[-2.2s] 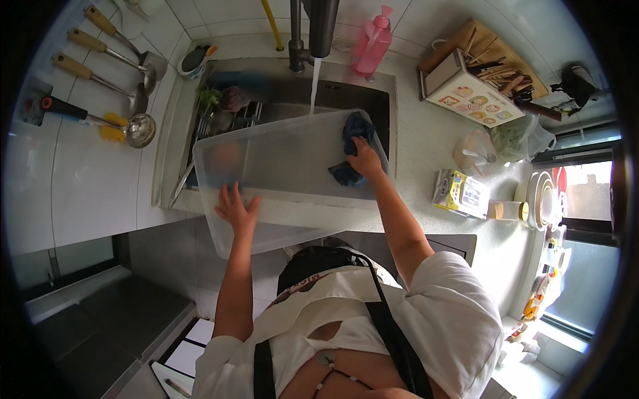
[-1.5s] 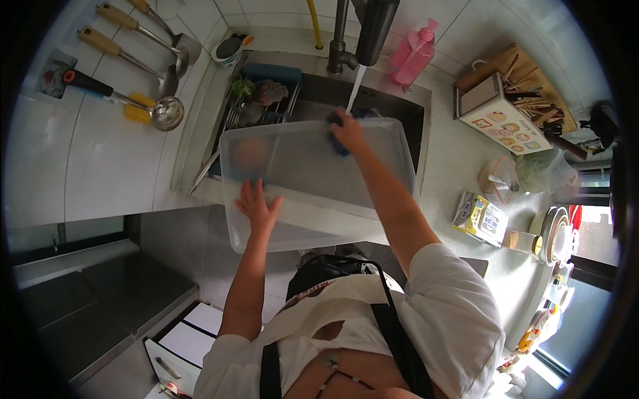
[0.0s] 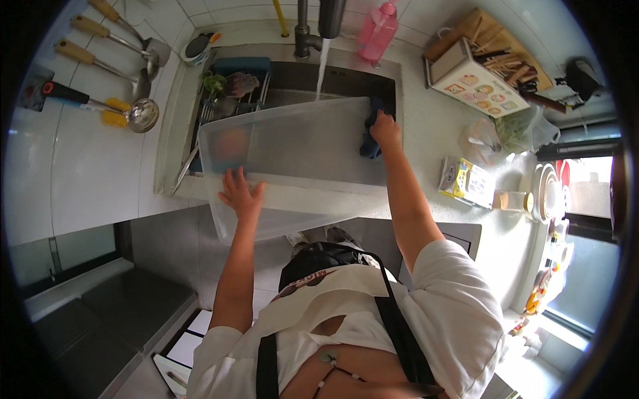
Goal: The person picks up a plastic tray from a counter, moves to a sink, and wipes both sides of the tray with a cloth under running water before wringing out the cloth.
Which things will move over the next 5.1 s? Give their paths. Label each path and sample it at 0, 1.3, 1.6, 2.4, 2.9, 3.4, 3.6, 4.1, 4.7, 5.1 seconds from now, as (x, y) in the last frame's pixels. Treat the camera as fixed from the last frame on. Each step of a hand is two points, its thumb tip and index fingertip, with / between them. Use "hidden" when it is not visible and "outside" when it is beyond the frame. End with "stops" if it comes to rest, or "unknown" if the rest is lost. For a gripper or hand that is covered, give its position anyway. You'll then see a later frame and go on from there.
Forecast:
dark blue cloth: (371, 133) (304, 125) (273, 150) (343, 136) (289, 160) (359, 114) (362, 121) (381, 153) (329, 179) (304, 173)
left hand: (262, 184)/(241, 169) (262, 181)/(243, 167) (254, 179)/(242, 164) (250, 179)/(238, 164) (251, 178)/(239, 164) (266, 185)/(236, 165) (266, 183)/(236, 165) stops
right hand: (376, 128)/(380, 112) (288, 144)/(288, 120) (273, 182)/(263, 161) (339, 155)/(334, 140) (308, 185)/(296, 172) (361, 126)/(361, 109) (366, 130)/(368, 117) (373, 177)/(386, 170) (318, 175)/(333, 171) (322, 174)/(327, 156)

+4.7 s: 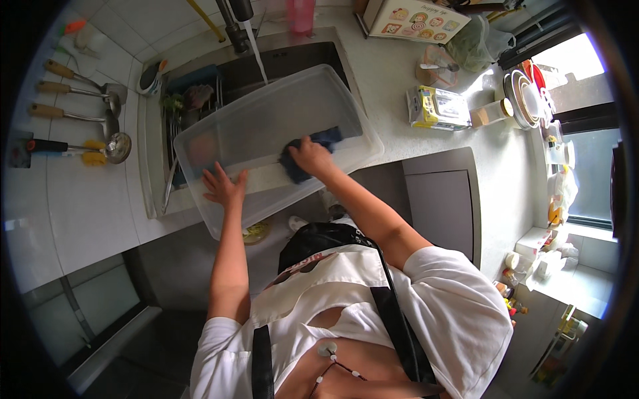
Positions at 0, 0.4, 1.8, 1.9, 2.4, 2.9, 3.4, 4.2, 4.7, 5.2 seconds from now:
translucent plastic tray: (276, 146) hidden (286, 153) (288, 157) (304, 158) (290, 152) (279, 149) (283, 158) (285, 161) (286, 164)
dark blue cloth: (305, 153) (279, 155) (284, 148) (284, 148) (284, 148) (284, 148) (284, 148) (284, 148) (250, 155) (231, 198)
right hand: (291, 150)/(304, 143) (293, 146)/(293, 130) (371, 165)/(377, 170) (371, 170)/(376, 174) (367, 186)/(373, 185) (319, 222)/(317, 226) (317, 192)/(316, 188) (287, 211)/(277, 203) (265, 172)/(253, 162) (246, 216)/(227, 214)

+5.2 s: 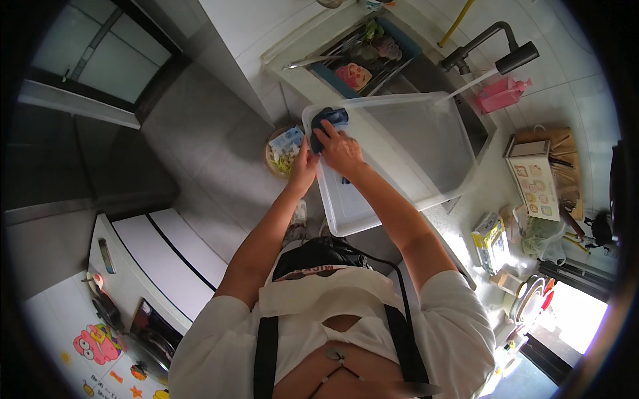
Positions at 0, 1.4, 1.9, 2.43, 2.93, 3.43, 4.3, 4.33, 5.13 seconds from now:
translucent plastic tray: (391, 157) (395, 161) (393, 161) (388, 164) (384, 163) (375, 161) (367, 147) stops
dark blue cloth: (327, 126) (325, 120) (336, 136) (366, 118) (368, 123) (405, 155) (364, 145) (354, 145) (394, 181)
left hand: (317, 156)/(306, 136) (317, 149)/(310, 130) (315, 148)/(311, 131) (312, 145)/(312, 132) (309, 157)/(307, 155) (297, 138)/(292, 135) (281, 152)/(274, 149) (282, 151)/(275, 147) (282, 143)/(278, 140)
right hand: (327, 149)/(318, 131) (316, 131)/(312, 119) (330, 157)/(322, 140) (362, 125)/(358, 111) (360, 140)/(358, 124) (399, 173)/(396, 156) (354, 171)/(349, 153) (346, 172)/(339, 154) (399, 207)/(392, 198)

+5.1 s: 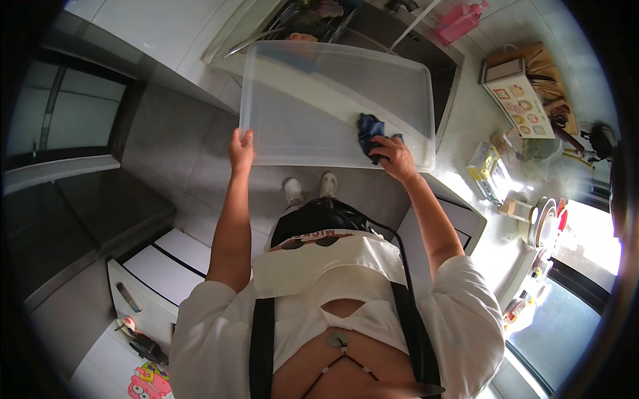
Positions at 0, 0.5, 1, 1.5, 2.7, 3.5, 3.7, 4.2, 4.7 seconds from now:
translucent plastic tray: (337, 106) (327, 110) (329, 109) (330, 111) (328, 105) (330, 113) (338, 115) stops
dark blue cloth: (372, 136) (407, 134) (310, 84) (325, 68) (413, 117) (313, 56) (269, 64) (302, 64) (367, 85)
left hand: (250, 133)/(245, 131) (236, 136)/(225, 122) (235, 137)/(225, 123) (239, 137)/(229, 126) (236, 134)/(225, 122) (239, 144)/(228, 131) (247, 146)/(237, 131) (255, 139)/(243, 128) (256, 144)/(245, 132)
right hand: (384, 160)/(374, 153) (403, 157)/(399, 142) (302, 110)/(294, 93) (319, 84)/(319, 68) (413, 118)/(418, 108) (305, 73)/(298, 55) (272, 89)/(257, 75) (303, 75)/(301, 60) (359, 93)/(364, 79)

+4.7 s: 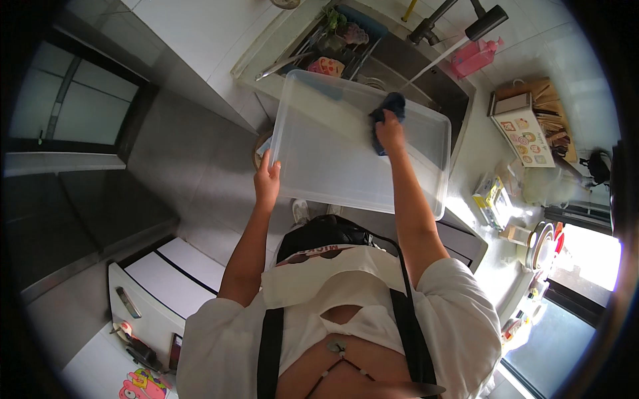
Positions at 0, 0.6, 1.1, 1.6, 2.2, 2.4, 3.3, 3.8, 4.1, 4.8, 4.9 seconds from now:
translucent plastic tray: (361, 146) (361, 145) (356, 141) (375, 140) (373, 133) (373, 132) (362, 137) (400, 120) (412, 94) (399, 82) (404, 80)
dark blue cloth: (388, 115) (317, 164) (435, 188) (459, 186) (459, 198) (461, 183) (443, 155) (468, 175) (496, 186) (499, 203) (499, 203)
left hand: (278, 163)/(268, 150) (270, 161)/(262, 150) (262, 148)/(257, 139) (336, 177)/(336, 181) (367, 180)/(365, 181) (356, 175)/(352, 177) (354, 173)/(344, 174) (388, 156)/(383, 161) (395, 146)/(388, 156) (409, 132)/(400, 138) (417, 136)/(407, 142)
right hand: (380, 122)/(385, 109) (311, 187)/(304, 163) (416, 203)/(414, 184) (422, 191)/(426, 173) (426, 195)/(419, 182) (438, 170)/(430, 158) (416, 146)/(412, 133) (440, 146)/(439, 136) (453, 148)/(456, 137) (433, 156)/(419, 154) (437, 151)/(421, 148)

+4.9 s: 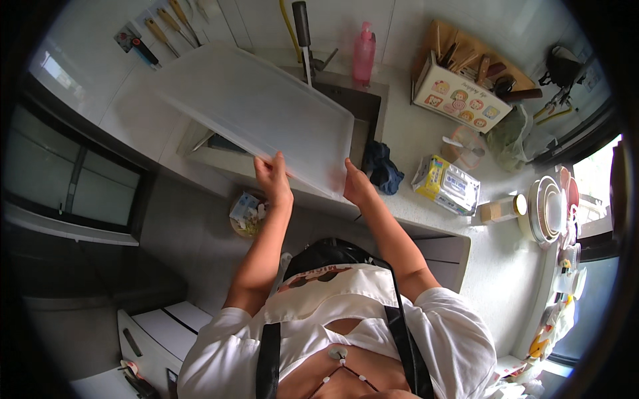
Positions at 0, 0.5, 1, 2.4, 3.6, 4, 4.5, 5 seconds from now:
translucent plastic tray: (265, 115) (297, 125) (345, 129) (388, 119) (195, 103) (165, 79) (196, 75) (206, 74)
left hand: (279, 153)/(274, 161) (306, 165)/(302, 173) (309, 160)/(312, 165) (324, 146)/(323, 130) (163, 169)/(161, 169) (161, 124)/(163, 126) (181, 90)/(181, 95) (183, 83)/(183, 87)
right hand: (345, 160)/(334, 165) (373, 155)/(376, 149) (411, 174)/(417, 165) (439, 202)/(453, 187) (355, 121)/(367, 92) (317, 151)/(319, 136) (326, 159)/(330, 146) (336, 157)/(336, 146)

